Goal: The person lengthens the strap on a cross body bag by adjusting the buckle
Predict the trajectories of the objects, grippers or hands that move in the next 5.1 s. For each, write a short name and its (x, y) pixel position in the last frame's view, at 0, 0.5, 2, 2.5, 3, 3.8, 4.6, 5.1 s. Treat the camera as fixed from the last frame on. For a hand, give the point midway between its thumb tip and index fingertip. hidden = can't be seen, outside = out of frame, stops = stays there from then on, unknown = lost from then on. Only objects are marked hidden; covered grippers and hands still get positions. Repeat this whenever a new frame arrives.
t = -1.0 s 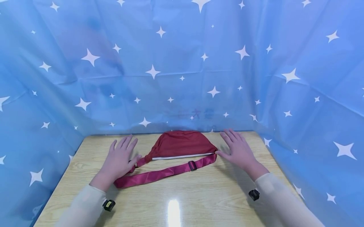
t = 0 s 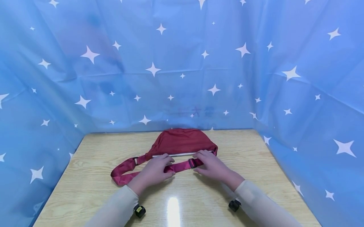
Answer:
left hand: (179, 168) (182, 170) (188, 158) (192, 157) (192, 157) (191, 156) (190, 158) (194, 157)

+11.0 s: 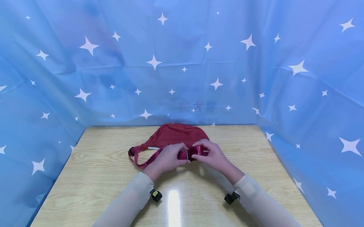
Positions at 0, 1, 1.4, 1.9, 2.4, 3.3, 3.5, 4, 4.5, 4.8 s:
right hand: (197, 152) (205, 147) (208, 152) (204, 157) (203, 155) (213, 154) (215, 153) (206, 156) (198, 155) (200, 153)

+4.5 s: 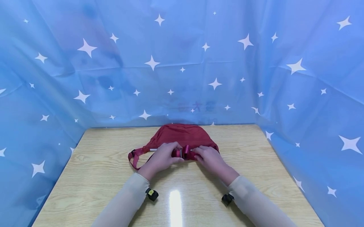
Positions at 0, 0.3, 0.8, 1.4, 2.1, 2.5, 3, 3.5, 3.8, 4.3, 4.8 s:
right hand: (198, 155) (199, 153) (209, 153) (211, 153) (191, 153) (190, 152) (196, 153) (197, 153) (194, 154) (188, 156) (191, 158)

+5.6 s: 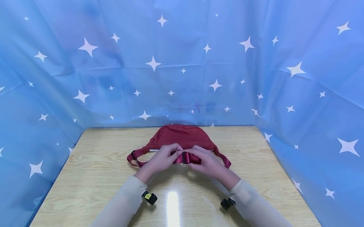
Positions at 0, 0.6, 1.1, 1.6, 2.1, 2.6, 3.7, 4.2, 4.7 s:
left hand: (187, 153) (180, 158) (183, 159) (185, 157) (177, 158) (177, 159) (183, 155) (175, 158) (179, 159)

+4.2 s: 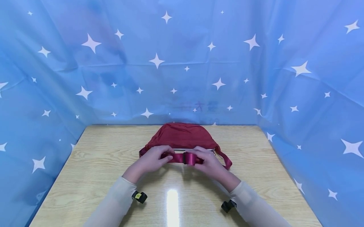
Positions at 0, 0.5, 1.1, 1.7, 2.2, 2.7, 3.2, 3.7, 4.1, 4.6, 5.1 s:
left hand: (178, 156) (182, 157) (188, 159) (188, 161) (186, 160) (182, 159) (183, 160) (181, 160) stops
right hand: (192, 159) (192, 159) (189, 160) (192, 157) (191, 157) (194, 157) (188, 159) (192, 154) (197, 155) (210, 155) (212, 162)

